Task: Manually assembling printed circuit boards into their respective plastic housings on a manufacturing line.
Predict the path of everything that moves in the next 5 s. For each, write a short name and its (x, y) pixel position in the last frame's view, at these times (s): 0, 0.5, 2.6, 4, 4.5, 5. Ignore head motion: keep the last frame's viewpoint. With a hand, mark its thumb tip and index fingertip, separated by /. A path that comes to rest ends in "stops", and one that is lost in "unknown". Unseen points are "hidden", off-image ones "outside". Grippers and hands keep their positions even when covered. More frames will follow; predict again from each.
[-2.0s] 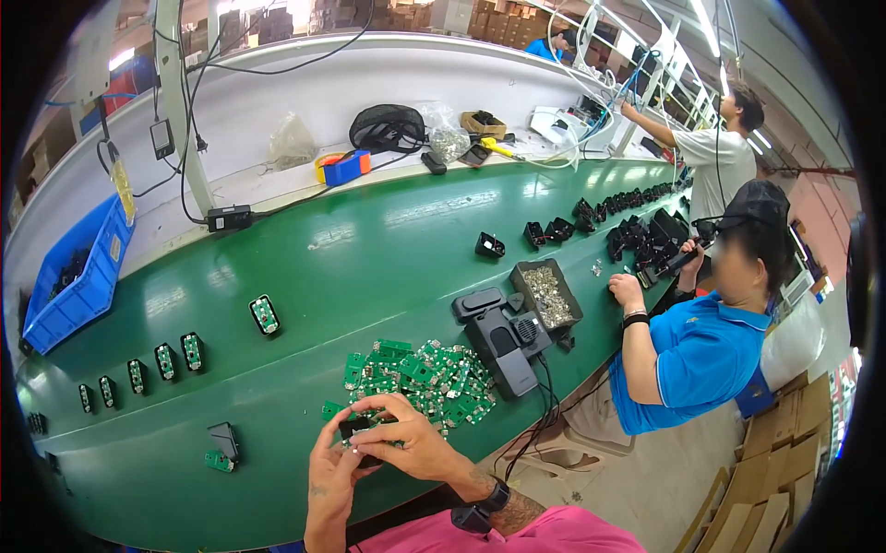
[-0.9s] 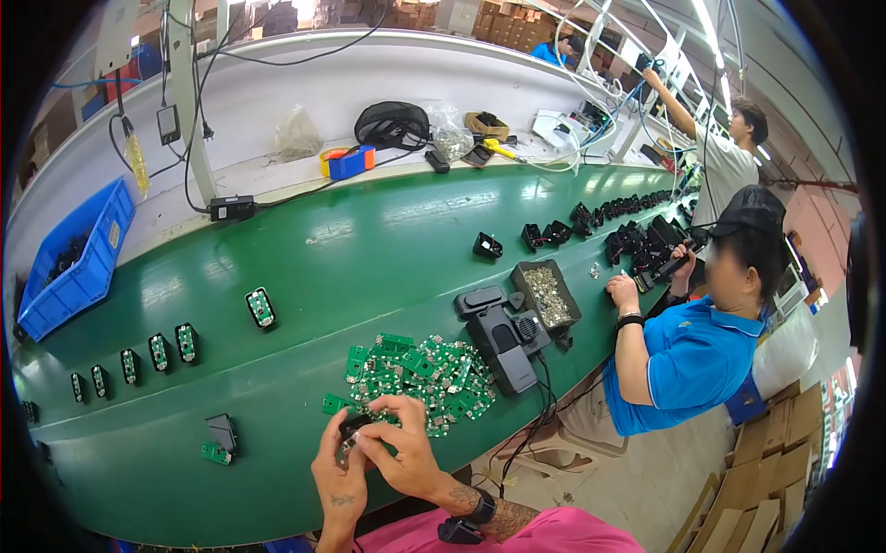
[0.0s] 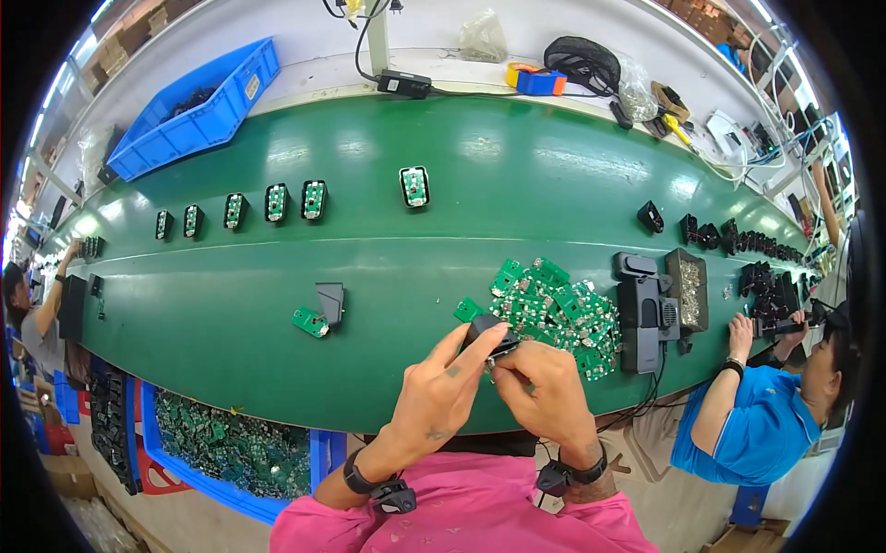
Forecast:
black housing with green circuit board: (490, 337) (488, 326) (479, 334) (443, 192) (425, 177) (425, 177)
black housing with green circuit board: (414, 187) (414, 187) (414, 187) (414, 187) (392, 187) (395, 199)
left hand: (476, 366)/(495, 326) (462, 345)/(467, 303) (467, 331)/(470, 308) (419, 368)/(418, 350) (405, 380)/(402, 368) (410, 382)/(407, 370)
right hand: (498, 373)/(502, 370) (487, 345)/(497, 350) (485, 333)/(486, 302) (452, 185)/(459, 175) (401, 204)/(387, 162) (408, 215)/(395, 186)

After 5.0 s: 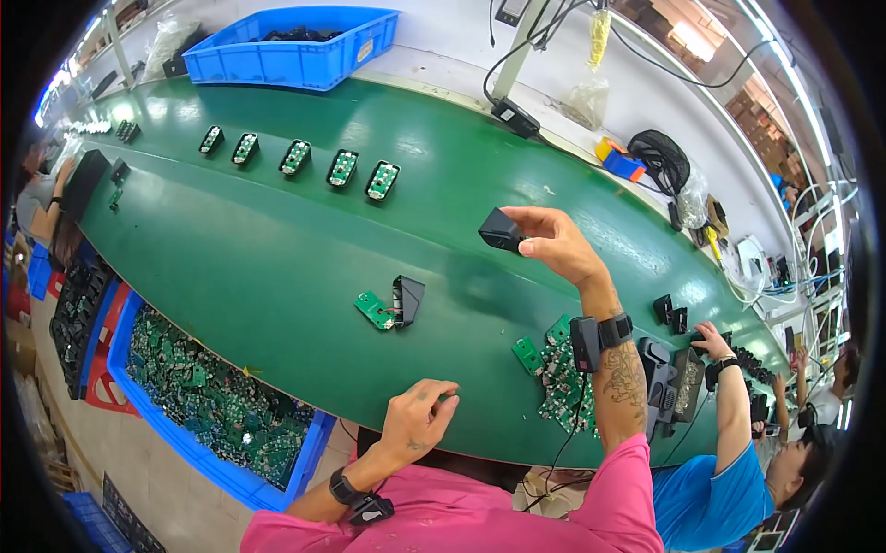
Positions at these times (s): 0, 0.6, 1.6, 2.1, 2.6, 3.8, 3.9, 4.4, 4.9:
black housing with green circuit board: (536, 222) (536, 222) (536, 222) (512, 226) (502, 226) stops
black housing with green circuit board: (501, 229) (483, 215) (449, 197) stops
black plastic housing: (663, 308) (663, 308) (663, 308) (663, 308) (661, 304) (487, 383) (481, 387) (503, 400) (495, 380)
green circuit board: (527, 355) (527, 355) (527, 355) (527, 355) (527, 355) (533, 353) (529, 354) (510, 364) (493, 392)
left hand: (452, 399)/(453, 387) (456, 400)/(456, 390) (453, 412)/(454, 402) (453, 412)/(457, 405) (450, 402)/(452, 391) (484, 399)/(491, 392) (480, 397)/(486, 395) (502, 394)/(499, 411) (505, 406)/(501, 376)
right hand: (518, 250)/(501, 216) (478, 242)/(488, 199) (457, 246)/(480, 186) (498, 259)/(516, 226) (642, 303)/(653, 290) (529, 369)/(543, 348) (521, 366)/(528, 352) (522, 378)/(530, 370) (517, 407)/(514, 396)

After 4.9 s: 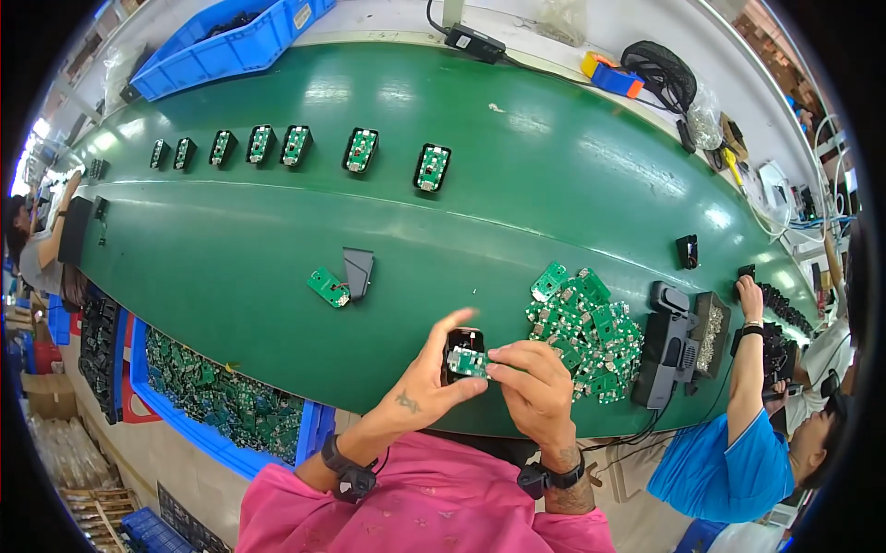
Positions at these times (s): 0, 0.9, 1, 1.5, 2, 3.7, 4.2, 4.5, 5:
black plastic housing: (464, 351) (477, 357) (475, 355) (476, 349) (484, 348) (488, 354) (495, 365) (504, 361) (479, 201)
green circuit board: (468, 362) (477, 365) (478, 365) (479, 366) (484, 365) (473, 349) (490, 364) (500, 360) (478, 200)
left hand: (483, 378)/(480, 341) (478, 371)/(474, 323) (474, 369)/(466, 321) (473, 373)/(474, 334) (476, 369)/(488, 338) (454, 353)/(458, 305) (477, 350)/(485, 326) (485, 337)/(495, 317) (447, 312)/(421, 268)
right hand: (500, 377)/(491, 367) (493, 375)/(498, 369) (494, 377)/(500, 373) (487, 386)/(494, 383) (490, 380)/(495, 376) (477, 352)/(477, 363) (486, 363)/(494, 321) (498, 346)/(505, 314) (480, 194)/(480, 177)

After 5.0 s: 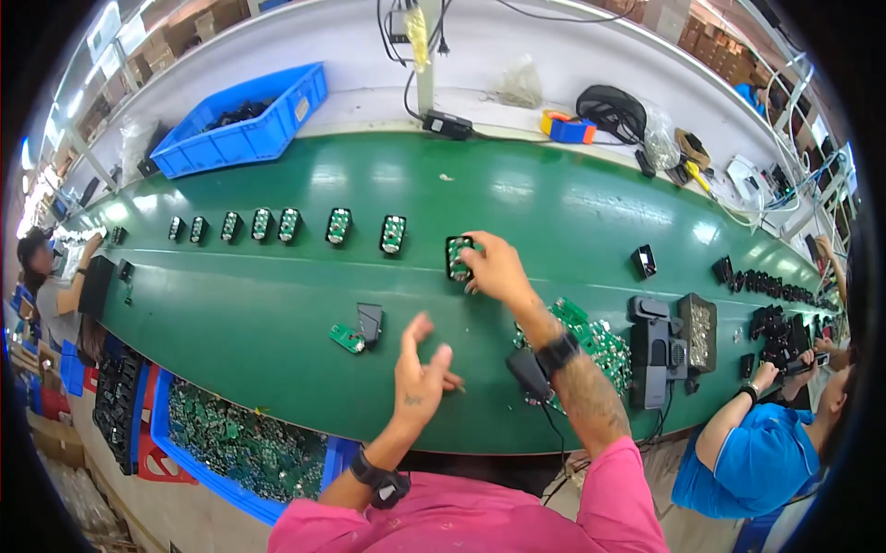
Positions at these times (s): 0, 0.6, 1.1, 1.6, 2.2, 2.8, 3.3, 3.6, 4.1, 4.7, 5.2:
black plastic housing: (460, 257) (461, 230) stops
green circuit board: (460, 257) (461, 229) stops
black plastic housing: (644, 261) (644, 261) (521, 309) (467, 370) (462, 378) (477, 382) (512, 361) (505, 363) (514, 360) (512, 366) (508, 355)
green circuit board: hidden hidden hidden hidden hidden (607, 342) (548, 364) (521, 378) (515, 377) (491, 379) (508, 378)
left hand: (445, 349)/(421, 318) (440, 380)/(439, 364) (496, 386)/(478, 344) (471, 396)/(465, 378) (459, 398)/(468, 398) (467, 387)/(474, 391) (508, 379)/(518, 368) (502, 388)/(514, 375) (506, 388)/(508, 343) (496, 386)/(496, 350) (498, 385)/(503, 345)
right hand: (462, 253)/(462, 239) (600, 248)/(632, 216) (504, 323)/(521, 288) (463, 407)/(479, 395) (558, 349)/(571, 324) (599, 347)/(615, 309) (542, 386)/(562, 342) (519, 394)/(535, 354) (515, 397)/(527, 365) (499, 387)/(503, 382) (518, 392)/(523, 390)

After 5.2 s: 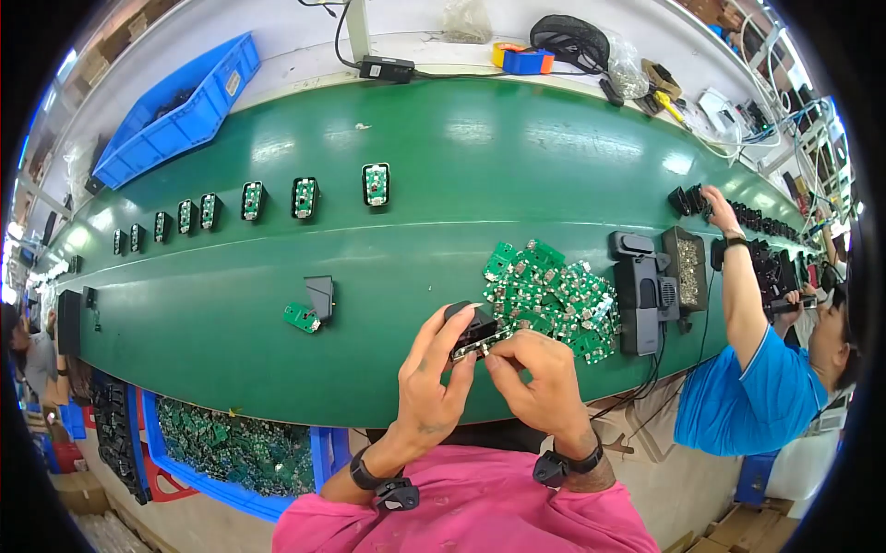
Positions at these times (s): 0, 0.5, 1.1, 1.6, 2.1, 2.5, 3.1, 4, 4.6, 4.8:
black plastic housing: (471, 326) (478, 327) (443, 331) (449, 339) (448, 326) (445, 331) (453, 328) (446, 334) (446, 331) (452, 337)
green circuit board: (478, 346) (491, 343) (446, 339) (455, 345) (455, 336) (446, 336) (453, 334) (443, 352) (450, 353) (452, 356)
left hand: (468, 355)/(467, 309) (471, 361)/(485, 319) (435, 346)/(425, 300) (440, 353)/(429, 310) (427, 342)/(424, 304) (425, 334)/(419, 307) (437, 331)/(427, 303) (442, 347)/(430, 302) (418, 348)/(423, 301) (422, 354)/(432, 310)
right hand: (492, 360)/(496, 357) (494, 362)/(497, 360) (458, 337)/(459, 331) (464, 332)/(466, 355) (460, 336)/(462, 349) (450, 342)/(465, 351) (464, 337)/(466, 316) (444, 357)/(449, 365) (450, 341)/(464, 358) (455, 343)/(468, 358)

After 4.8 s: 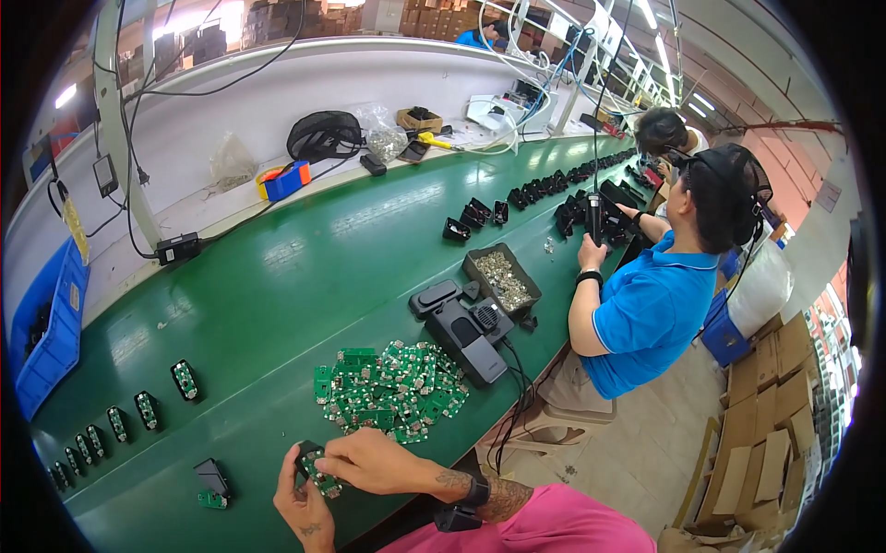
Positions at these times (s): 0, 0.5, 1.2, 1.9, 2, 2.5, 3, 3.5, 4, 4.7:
black plastic housing: (312, 460) (315, 463) (313, 464) (218, 346) (217, 343) (195, 354) stops
green circuit board: (321, 474) (319, 468) (314, 466) (218, 346) (217, 343) (195, 354) stops
black housing with wired circuit board: (212, 482) (212, 482) (212, 482) (212, 482) (212, 482) (215, 479) (252, 486) (274, 473) (282, 480) (283, 475)
left hand: (311, 482)/(294, 445) (318, 472)/(301, 443) (312, 462)/(306, 444) (253, 498)/(190, 486) (255, 496)/(192, 483) (251, 488)/(213, 478) (292, 498)/(232, 475) (310, 485)/(264, 451) (305, 489)/(282, 450) (309, 476)/(288, 454)
right hand: (320, 463)/(343, 467) (328, 459)/(345, 461) (323, 458)/(311, 436) (221, 340)/(223, 330) (219, 335)/(223, 322) (234, 480)/(218, 450) (290, 478)/(260, 462) (301, 453)/(296, 451) (300, 466)/(305, 470) (315, 473)/(309, 468)

